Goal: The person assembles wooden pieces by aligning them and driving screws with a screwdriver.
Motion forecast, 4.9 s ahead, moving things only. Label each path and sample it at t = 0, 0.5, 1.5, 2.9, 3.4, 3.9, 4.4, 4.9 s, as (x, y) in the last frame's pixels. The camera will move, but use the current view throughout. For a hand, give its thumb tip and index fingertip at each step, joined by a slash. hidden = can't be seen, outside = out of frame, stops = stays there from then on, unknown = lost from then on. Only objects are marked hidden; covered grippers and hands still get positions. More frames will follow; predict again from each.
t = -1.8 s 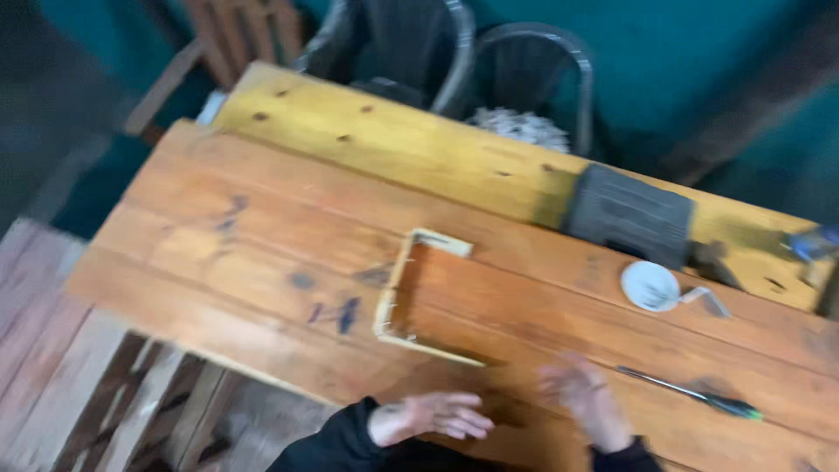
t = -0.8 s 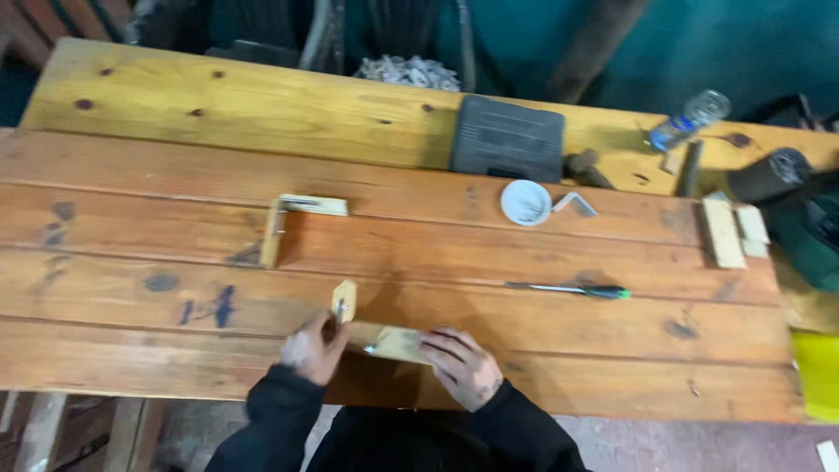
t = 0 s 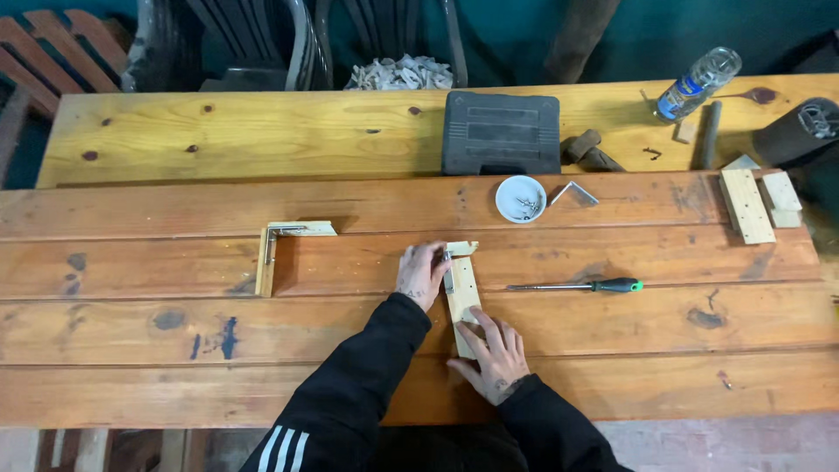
screwdriver with black and green handle: (589, 286) (589, 286) (572, 283) (455, 259) (462, 255) (493, 250) (492, 240) (468, 241)
left hand: (449, 262)/(444, 246) (446, 277)/(449, 272) (443, 277)/(442, 265) (453, 285)/(452, 276) stops
right hand: (448, 364)/(459, 325) (447, 356)/(461, 323) (588, 301)/(593, 265) (481, 252)/(491, 247) (487, 254)/(498, 238) (525, 275)/(509, 255) (525, 231)/(534, 225) (497, 239)/(491, 227)

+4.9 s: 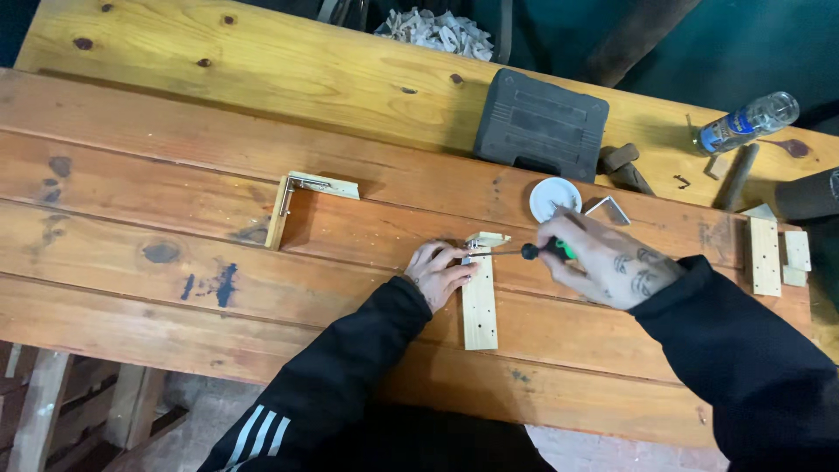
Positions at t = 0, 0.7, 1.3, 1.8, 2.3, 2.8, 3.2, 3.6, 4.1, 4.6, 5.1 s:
screwdriver with black and green handle: (528, 252) (538, 247) (526, 239) (534, 242) (552, 267) (613, 315) (618, 325) stops
left hand: (471, 278)/(475, 268) (471, 279)/(476, 268) (470, 280)/(476, 269) (472, 279)/(476, 269) (472, 279)/(476, 269) (468, 279)/(470, 248) (465, 280)/(462, 242) (468, 283)/(469, 249) (468, 280)/(463, 250) (470, 277)/(463, 247) (471, 276)/(472, 258)
right hand: (547, 251)/(544, 237) (560, 245)/(559, 227) (547, 226)/(563, 209) (556, 241)/(556, 229) (560, 269)/(558, 266) (623, 332)/(625, 313) (465, 271)/(480, 269) (489, 288)/(493, 283) (526, 244)/(530, 244) (480, 263)/(483, 262) (531, 183)/(535, 175)

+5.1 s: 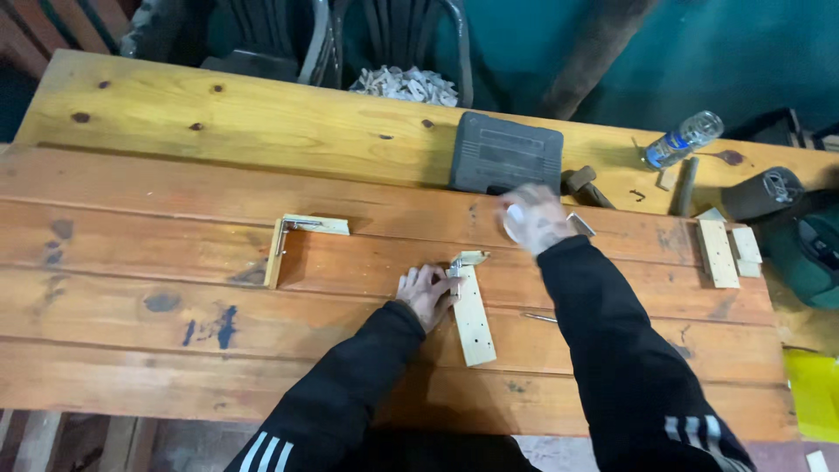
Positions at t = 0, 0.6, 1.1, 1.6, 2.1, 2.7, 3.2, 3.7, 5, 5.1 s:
long wooden board with holes: (473, 316) (466, 295) (384, 291) stops
short wooden block: (472, 257) (557, 265) (459, 305) (457, 288) (455, 289) (452, 286) (452, 286) (452, 286) (463, 292) (462, 292)
metal corner bracket: (455, 274) (572, 266) (469, 299) (469, 286) stops
screwdriver with black and green handle: (543, 319) (543, 319) (543, 319) (543, 319) (684, 408) (544, 366) (523, 338) (519, 338) (567, 332) (563, 328)
left hand: (459, 297)/(457, 281) (492, 339)/(482, 329) (419, 321)/(415, 310) (467, 317)/(473, 305) (474, 332)/(478, 300) (475, 338)/(478, 300) (473, 339)/(477, 302) (477, 336)/(479, 301) (479, 312)/(475, 287) (477, 311)/(475, 288)
right hand: (502, 207)/(504, 200) (555, 273)/(550, 259) (463, 301)/(471, 289) (529, 297)/(539, 287) (632, 352)/(642, 338) (552, 264)/(561, 260) (534, 242)/(547, 238) (527, 272)/(526, 256) (552, 259)/(559, 252) (547, 258)/(555, 250)

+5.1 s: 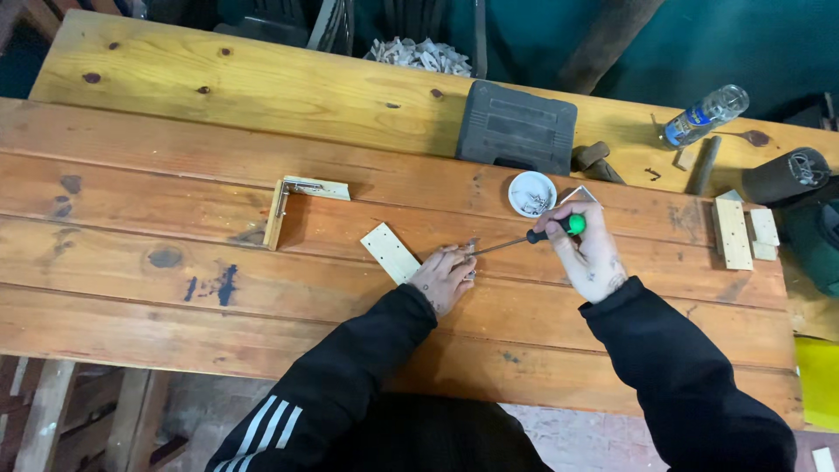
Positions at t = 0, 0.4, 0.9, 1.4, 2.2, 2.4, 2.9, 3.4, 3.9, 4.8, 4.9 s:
screwdriver with black and green handle: (532, 237) (522, 232) (499, 231) (505, 232) (505, 233) (510, 232) (503, 235) (596, 256) (573, 283) stops
left hand: (477, 282)/(476, 259) (475, 282)/(477, 260) (475, 283)/(478, 253) (476, 284)/(478, 256) (474, 284)/(478, 257) (474, 284)/(478, 256) (475, 284)/(478, 259) (473, 283)/(478, 258) (475, 284)/(469, 252) (474, 287)/(464, 242) (473, 284)/(465, 245)
right hand: (548, 223)/(557, 216) (537, 216)/(546, 209) (515, 211)/(526, 204) (516, 226)/(521, 206) (520, 230)/(502, 213) (516, 228)/(506, 211) (522, 242)/(497, 227) (626, 257)/(612, 246) (574, 287)/(583, 274) (475, 260)/(477, 258) (477, 262)/(475, 257)

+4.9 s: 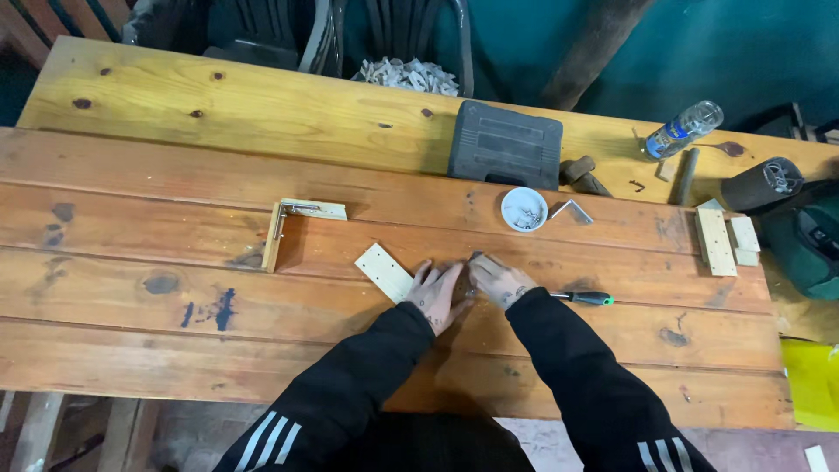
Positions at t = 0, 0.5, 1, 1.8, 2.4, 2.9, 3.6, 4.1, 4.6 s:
short wooden block: hidden hidden (467, 275) (462, 291) (432, 268) stops
metal corner bracket: (472, 261) (473, 270) (475, 268) (473, 276) (446, 259) (445, 259) (521, 257) (559, 265) (561, 246)
left hand: (470, 301)/(461, 262) (477, 302)/(471, 274) (475, 296)/(471, 282) (451, 299)/(460, 290) (448, 291)/(442, 273) (438, 287)/(437, 270) stops
right hand: (473, 279)/(471, 274) (471, 290)/(479, 287) (468, 293)/(471, 290) (485, 290)/(482, 285) (479, 268)/(487, 262) (504, 226)/(509, 221) (526, 264)/(529, 261) (568, 268)/(582, 266) (569, 249)/(582, 251)

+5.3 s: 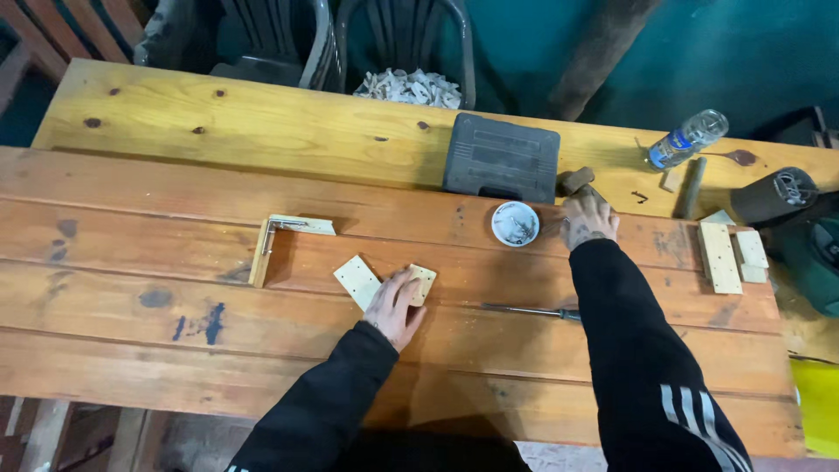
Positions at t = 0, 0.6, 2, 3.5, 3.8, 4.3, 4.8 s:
long wooden board with holes: (362, 285) (362, 285) (350, 287) (674, 239) (683, 257) stops
short wooden block: (419, 283) (418, 285) (359, 273) (669, 227) (677, 232) stops
metal corner bracket: (565, 239) (569, 221) stops
left hand: (422, 303)/(419, 281) (298, 321)/(294, 311) (296, 334)/(298, 328) (485, 328)/(485, 318) (454, 325)/(450, 325) (274, 235)/(264, 222) (283, 230)/(274, 229)
right hand: (560, 228)/(564, 219) (423, 292)/(429, 274) (360, 293)/(362, 276) (658, 232)/(674, 223) (653, 250)/(659, 245) (489, 316)/(481, 313) (488, 339)/(482, 331)

